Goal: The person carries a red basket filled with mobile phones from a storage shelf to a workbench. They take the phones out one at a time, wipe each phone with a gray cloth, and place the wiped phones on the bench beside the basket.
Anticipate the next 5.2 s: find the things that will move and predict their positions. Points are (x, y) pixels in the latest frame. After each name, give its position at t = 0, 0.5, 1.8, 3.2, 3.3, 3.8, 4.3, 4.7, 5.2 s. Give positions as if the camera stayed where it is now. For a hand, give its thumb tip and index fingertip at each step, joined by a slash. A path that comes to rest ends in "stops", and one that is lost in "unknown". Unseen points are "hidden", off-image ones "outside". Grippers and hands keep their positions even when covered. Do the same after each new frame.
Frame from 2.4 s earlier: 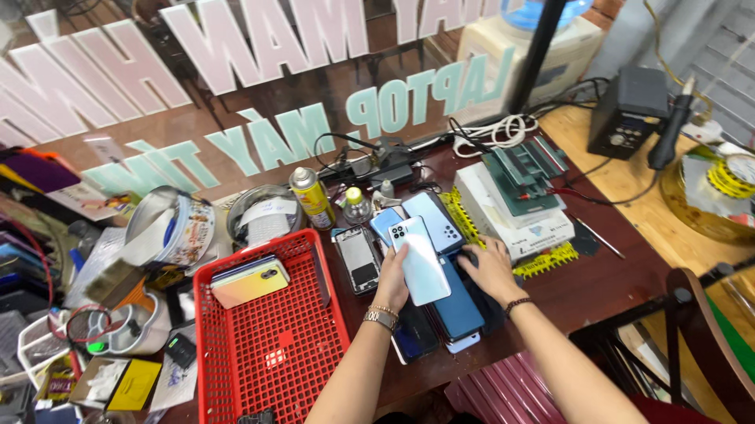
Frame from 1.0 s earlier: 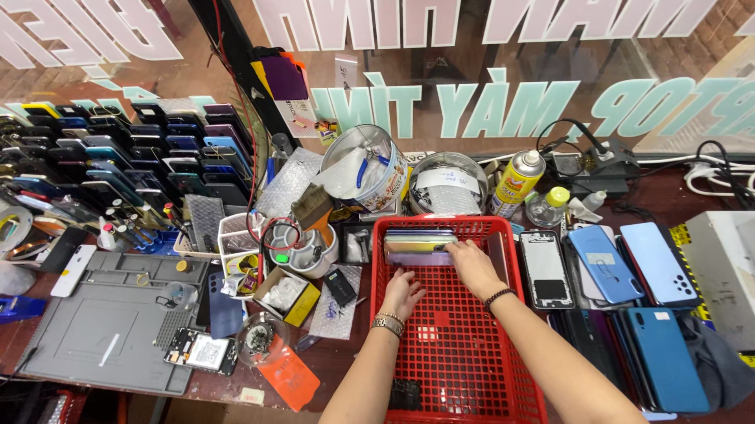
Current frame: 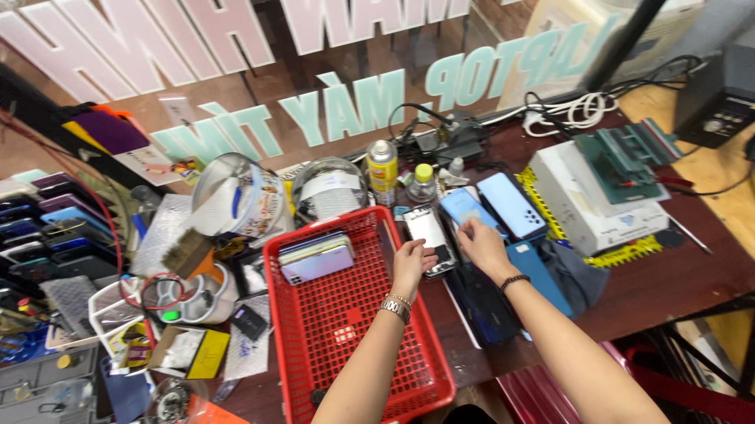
dark purple gradient phone: (483, 304) (473, 310) (538, 269) (540, 239) (522, 243) (430, 230) (321, 269) (308, 264) (316, 273)
gray cloth: (577, 277) (577, 277) (534, 233) (568, 258) (555, 273) (575, 283) stops
left hand: (419, 243)/(425, 239) (438, 269)/(442, 275) (497, 224)/(523, 230) (493, 213)/(509, 214) (484, 218)/(491, 219) (394, 226)/(386, 220) (323, 278)/(321, 273) (320, 281)/(311, 280) (341, 274)/(336, 270)
right hand: (456, 234)/(462, 233) (455, 308)/(469, 257) (529, 232)/(537, 212) (560, 236)/(563, 225) (540, 261)/(548, 239) (455, 239)/(449, 223) (361, 258)/(348, 252) (348, 266)/(340, 257) (355, 255)/(354, 244)

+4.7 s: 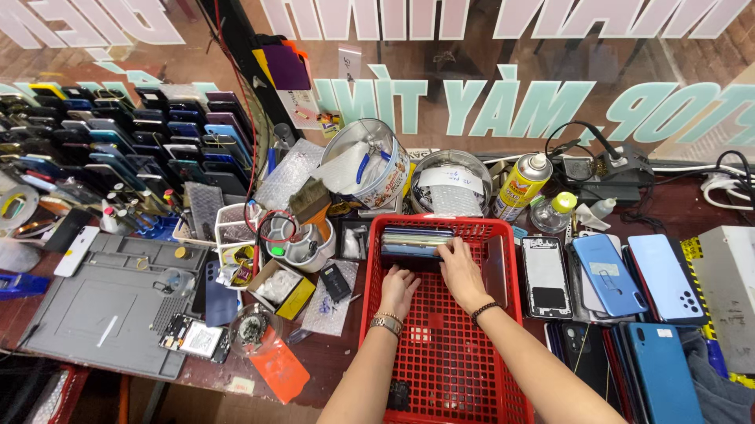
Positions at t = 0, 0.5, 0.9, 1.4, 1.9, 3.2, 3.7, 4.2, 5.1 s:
teal phone with white sticker: (667, 371) (667, 371) (667, 371) (656, 366) (670, 359) (681, 373) (672, 306) (644, 300) (475, 270)
gray cloth: (716, 383) (716, 383) (716, 383) (716, 383) (691, 397) (728, 337) (732, 373) (742, 421) (742, 421)
left hand: (406, 268)/(395, 262) (428, 269)/(422, 262) (542, 274)/(546, 267) (594, 320)/(595, 319) (641, 319)/(661, 326) (643, 294)/(681, 325) (602, 242)/(650, 259) (619, 271)/(614, 262) (446, 260)/(453, 249)
right hand: (444, 266)/(440, 254) (461, 260)/(463, 249) (615, 294)/(629, 282) (617, 352)/(659, 337) (664, 367)/(677, 334) (700, 320)/(715, 304) (708, 369)/(731, 346) (660, 327)/(649, 310) (495, 298)/(495, 285)

